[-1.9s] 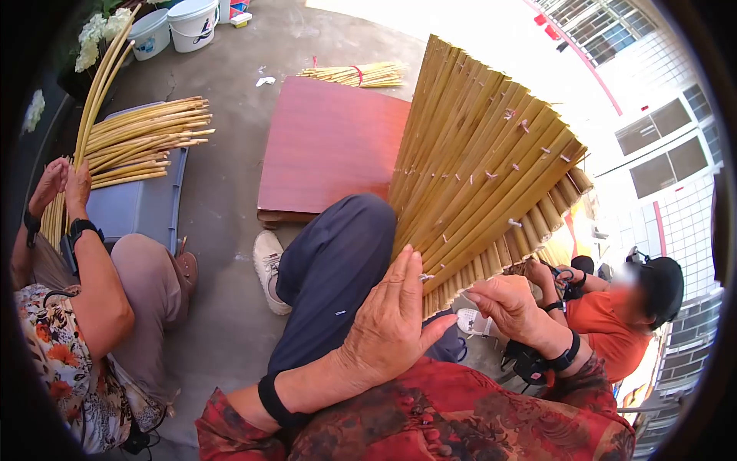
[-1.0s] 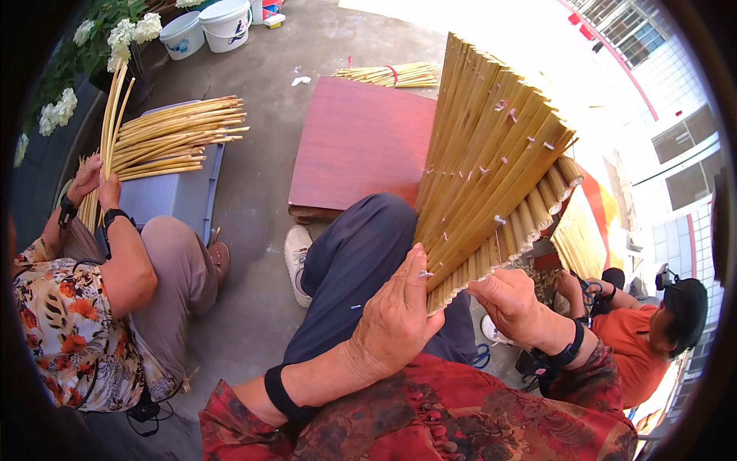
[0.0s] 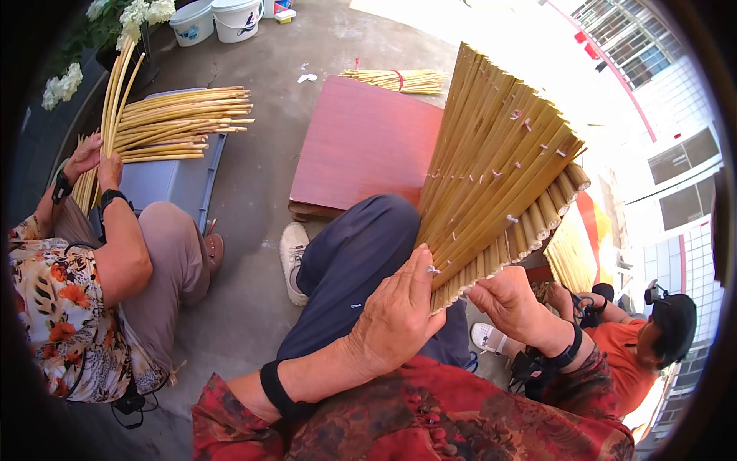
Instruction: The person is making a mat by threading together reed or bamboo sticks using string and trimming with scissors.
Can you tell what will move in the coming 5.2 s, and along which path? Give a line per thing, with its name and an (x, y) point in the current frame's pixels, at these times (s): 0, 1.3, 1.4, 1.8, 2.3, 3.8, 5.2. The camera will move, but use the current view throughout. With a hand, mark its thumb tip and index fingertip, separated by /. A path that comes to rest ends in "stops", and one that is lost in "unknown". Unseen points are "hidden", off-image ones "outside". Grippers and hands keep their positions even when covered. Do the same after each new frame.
stitched reed mat: (493, 173) (489, 162) (487, 157) (532, 193) (496, 180) (395, 169) (386, 167)
red-handled pliers: hidden (517, 238) (517, 238) hidden hidden (484, 217) (400, 270)
needle with white string: (431, 271) (426, 248) (426, 241) (496, 233) (498, 198) hidden hidden
left hand: (433, 305)/(427, 250) (443, 284)/(438, 237) (446, 282)/(442, 233) (483, 273)/(499, 230) (469, 224)/(487, 199) (361, 229)/(377, 212) (402, 270)/(404, 272)
right hand: (466, 293)/(463, 280) (464, 261)/(461, 251) (468, 261)/(458, 246) (571, 266)/(555, 223) (543, 225)/(533, 203) (485, 232)/(490, 228) (402, 269)/(405, 274)

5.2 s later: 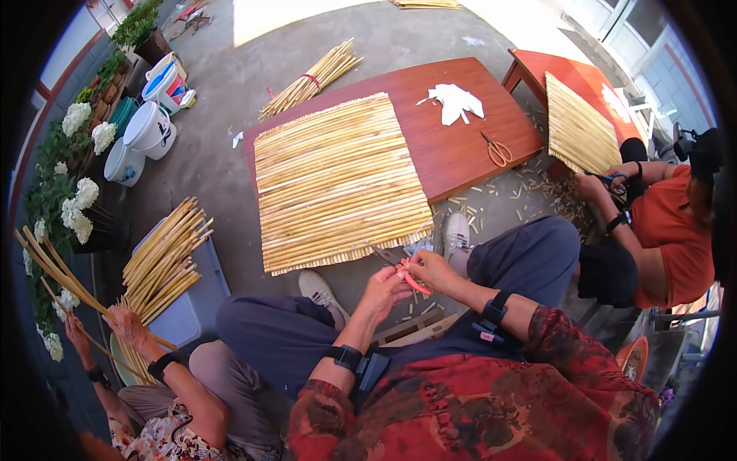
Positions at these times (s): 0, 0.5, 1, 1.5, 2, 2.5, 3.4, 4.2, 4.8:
stitched reed mat: (339, 182) (339, 182) (339, 182) (339, 182) (333, 180) (336, 181) (341, 179) (341, 177) (330, 164)
red-handled pliers: (402, 271) (394, 263) (391, 257) (389, 254) (387, 253) (387, 255) (390, 249) (382, 248) (368, 207)
needle with white string: hidden hidden hidden hidden hidden hidden hidden (355, 242) (340, 193)
left hand: (402, 271)/(408, 268) (397, 269)/(402, 263) (395, 267)/(401, 263) (357, 254)/(367, 261) (356, 242)/(358, 242) (352, 239)/(354, 238) (351, 239)/(352, 240) (351, 239)/(353, 241) (348, 232)/(349, 231)
right hand: (405, 266)/(413, 267) (399, 262)/(408, 263) (399, 277)/(402, 257) (400, 270)/(405, 253) (396, 270)/(402, 256) (400, 273)/(405, 255) (403, 262)/(405, 246) (395, 264)/(399, 248) (397, 228)/(406, 220)

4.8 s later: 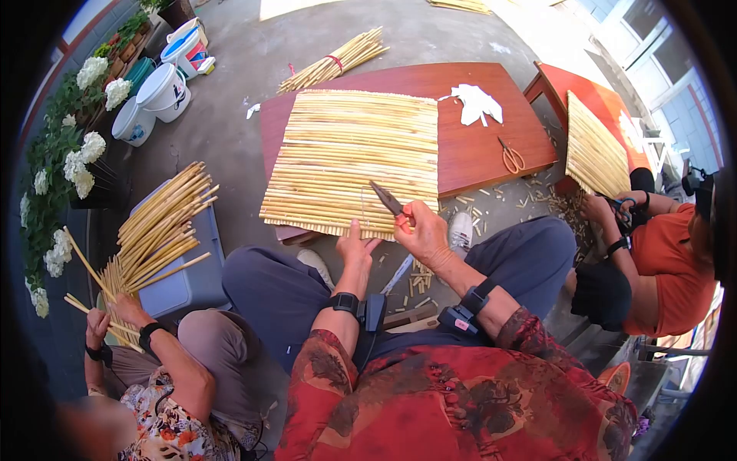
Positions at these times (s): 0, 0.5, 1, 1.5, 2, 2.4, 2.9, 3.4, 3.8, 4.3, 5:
stitched reed mat: (358, 159) (374, 165) (376, 167) (376, 167) (377, 167) (373, 168) stops
red-handled pliers: (393, 205) (444, 202) (442, 207) (478, 176) stops
needle with white string: (367, 187) (429, 185) (413, 247) (402, 268) (393, 256) (369, 246) (365, 245) (377, 243) (382, 243) (378, 240) (388, 243)
left hand: (366, 228)/(366, 227) (369, 239)/(365, 242) (413, 256)/(414, 256) (406, 269)/(409, 267) (388, 253)/(393, 252) (359, 245)/(365, 241) (356, 242)/(360, 237) (374, 245)/(380, 243) (381, 249)/(385, 244) (389, 252)/(393, 247) (392, 254)/(395, 244)
right hand: (417, 229)/(426, 223) (449, 225)/(457, 220) (465, 222)/(467, 212) (475, 188)/(485, 179) (425, 250)/(424, 246) (430, 250)/(430, 246) (402, 307)/(395, 300) (386, 256)/(384, 244) (389, 246)/(385, 249) (385, 238)/(378, 242) (391, 241)/(385, 248)

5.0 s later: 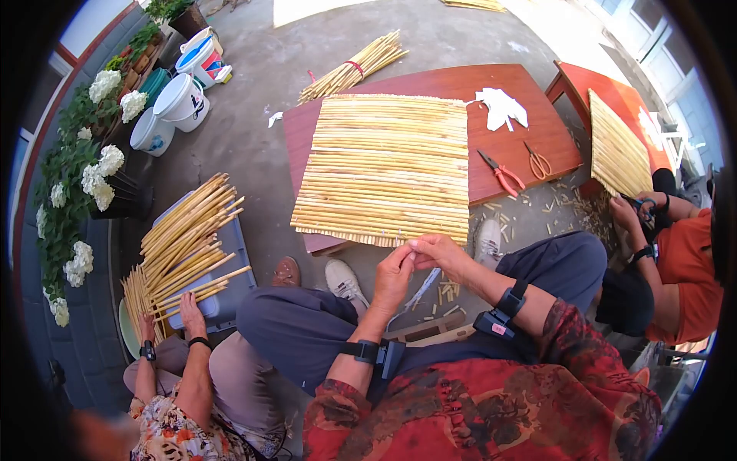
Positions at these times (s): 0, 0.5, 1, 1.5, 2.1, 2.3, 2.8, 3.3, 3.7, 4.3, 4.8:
stitched reed mat: (387, 165) (387, 165) (388, 163) (385, 189) (380, 206) (378, 204) (374, 204) (375, 206) (377, 206) (388, 207) (379, 201)
needle with white string: (409, 243) (429, 198) (430, 170) (440, 225) (406, 268) (403, 260) (397, 206) (379, 209) (376, 210) (371, 248) (500, 106)
left hand: (414, 255)/(416, 245) (362, 244)/(364, 251) (387, 222)/(386, 220) (386, 247)/(382, 238) (383, 267)/(382, 260) (380, 268)/(378, 260) (379, 268)/(375, 260) (377, 269)/(374, 259) (381, 269)/(375, 258) (392, 274)/(386, 266) (377, 269)/(366, 257)
right hand: (412, 242)/(406, 248) (427, 207)/(417, 212) (455, 161)/(442, 172) (431, 238)/(434, 237) (410, 278)/(414, 277) (412, 260)/(415, 265) (414, 219)/(413, 229) (389, 224)/(391, 238) (388, 229)/(390, 242) (383, 262)/(390, 280) (528, 121)/(529, 120)

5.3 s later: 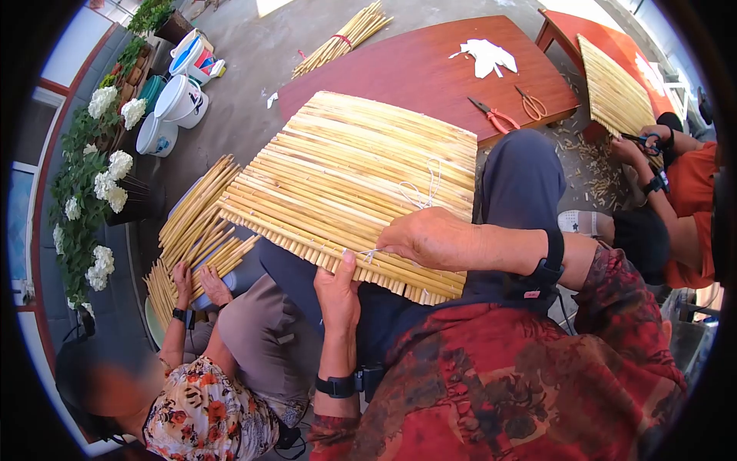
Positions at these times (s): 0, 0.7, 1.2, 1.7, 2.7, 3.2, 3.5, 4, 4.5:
stitched reed mat: (363, 190) (359, 194) (354, 193) (353, 194) (305, 139) (352, 178) (357, 174) (350, 165) (349, 162)
needle with white string: (375, 250) (373, 254) (371, 254) (379, 249) (333, 242) (355, 265) (358, 262) (352, 274) (356, 277)
left hand: (347, 252)/(345, 238) (333, 257)/(343, 243) (332, 258)/(342, 243) (368, 266)/(367, 253) (330, 270)/(314, 248) (350, 293)/(337, 264) (354, 291)/(338, 264) (354, 298)/(335, 272) (358, 301)/(340, 276)
right hand: (393, 253)/(387, 247) (401, 248)/(384, 251) (399, 246)/(381, 252) (408, 237)/(396, 240) (363, 240)/(358, 228) (386, 269)/(371, 260) (393, 264)/(375, 256) (394, 274)/(372, 268) (399, 279)/(382, 273)

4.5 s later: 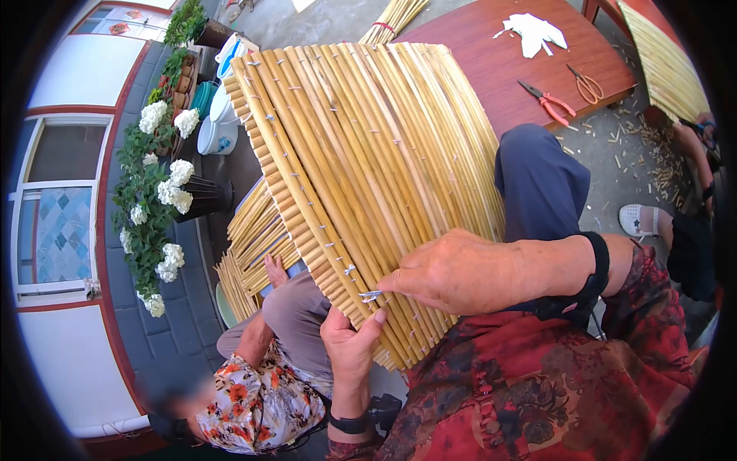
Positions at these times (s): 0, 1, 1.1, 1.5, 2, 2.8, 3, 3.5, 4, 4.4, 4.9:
stitched reed mat: (374, 179) (366, 181) (367, 181) (419, 163) (479, 200) (476, 201) (477, 203) (479, 197) (480, 197) (482, 188) (494, 195)
needle with white string: (373, 294) (365, 294) (368, 294) (433, 291) hidden hidden hidden hidden hidden hidden hidden
left hand: (381, 312)/(367, 288) (373, 313)/(360, 289) (377, 313)/(364, 289) (427, 310)/(408, 274) (473, 337)/(460, 285) (468, 341)/(460, 283) (469, 336)/(461, 283) (464, 342)/(456, 282) (463, 340)/(458, 283) (466, 337)/(455, 280) (477, 333)/(467, 281)
right hand: (413, 298)/(399, 291) (409, 295)/(384, 285) (416, 296)/(389, 287) (478, 300)/(460, 287) (523, 306)/(513, 296) (531, 302)/(510, 292) (530, 300)/(510, 294) (519, 302)/(499, 292) (516, 301)/(502, 293) (498, 310)/(485, 294) (505, 305)/(503, 290)

